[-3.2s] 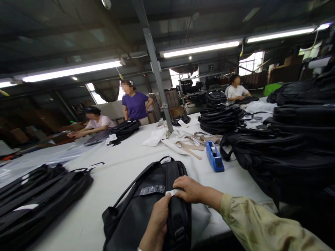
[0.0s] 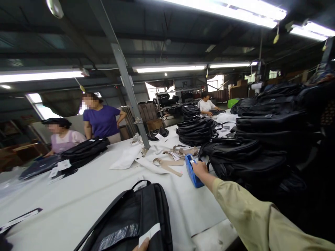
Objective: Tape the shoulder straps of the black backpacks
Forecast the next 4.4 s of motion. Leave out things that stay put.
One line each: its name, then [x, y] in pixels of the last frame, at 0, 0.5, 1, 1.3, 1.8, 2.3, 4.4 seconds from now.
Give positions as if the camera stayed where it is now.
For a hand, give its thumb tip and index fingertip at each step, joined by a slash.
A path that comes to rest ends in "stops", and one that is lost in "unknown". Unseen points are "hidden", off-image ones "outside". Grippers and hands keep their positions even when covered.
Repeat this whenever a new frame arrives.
white and brown paper strip: hidden hidden hidden [145, 242] [142, 248] [144, 247] [174, 209]
right hand: [190, 167]/[191, 168] [198, 174]/[196, 178] [189, 191]/[195, 196] [157, 225]/[160, 229] [157, 238]/[159, 235] [156, 239]/[164, 232] outside

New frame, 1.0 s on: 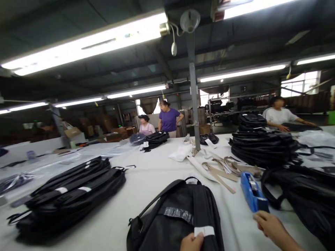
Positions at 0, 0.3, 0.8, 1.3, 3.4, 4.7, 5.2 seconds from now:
black backpack: hidden [174, 233] [173, 237] [172, 235] [203, 250] hidden outside
white and brown paper strip: hidden [205, 227] [201, 230] [203, 231] [233, 217] stops
right hand: [248, 211]/[256, 221] [213, 221]/[215, 227] [210, 233]/[212, 231] [209, 233]/[217, 233] outside unknown

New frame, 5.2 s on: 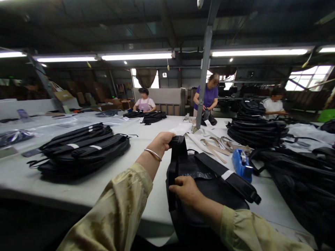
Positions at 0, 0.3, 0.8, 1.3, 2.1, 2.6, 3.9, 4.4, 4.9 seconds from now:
right hand: [171, 187]/[177, 189] [177, 185]/[180, 177] [181, 175]/[179, 171] [177, 158]/[176, 162] [178, 154]/[178, 158] [177, 160]/[177, 156] [180, 175]/[184, 164] [176, 182]/[173, 181] [177, 178]/[174, 176]

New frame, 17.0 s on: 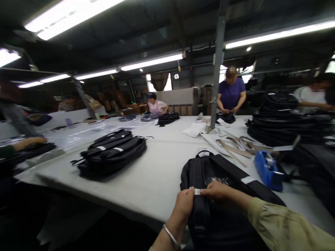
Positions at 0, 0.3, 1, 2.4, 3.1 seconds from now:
black backpack: [222, 199] [223, 200] [225, 200] [215, 183] [211, 181]
white and brown paper strip: [248, 180] [248, 180] [246, 178] [225, 173] [224, 172]
white and brown paper strip: [197, 192] [198, 185] [195, 184] [203, 173] [200, 173]
left hand: [195, 186]/[196, 197] [193, 183]/[199, 192] [194, 190]/[194, 196] [199, 200]/[202, 199] [191, 202]/[196, 203]
right hand: [198, 192]/[211, 198] [200, 185]/[203, 193] [244, 169]/[245, 169] [241, 203]/[240, 203] [239, 203]/[232, 198]

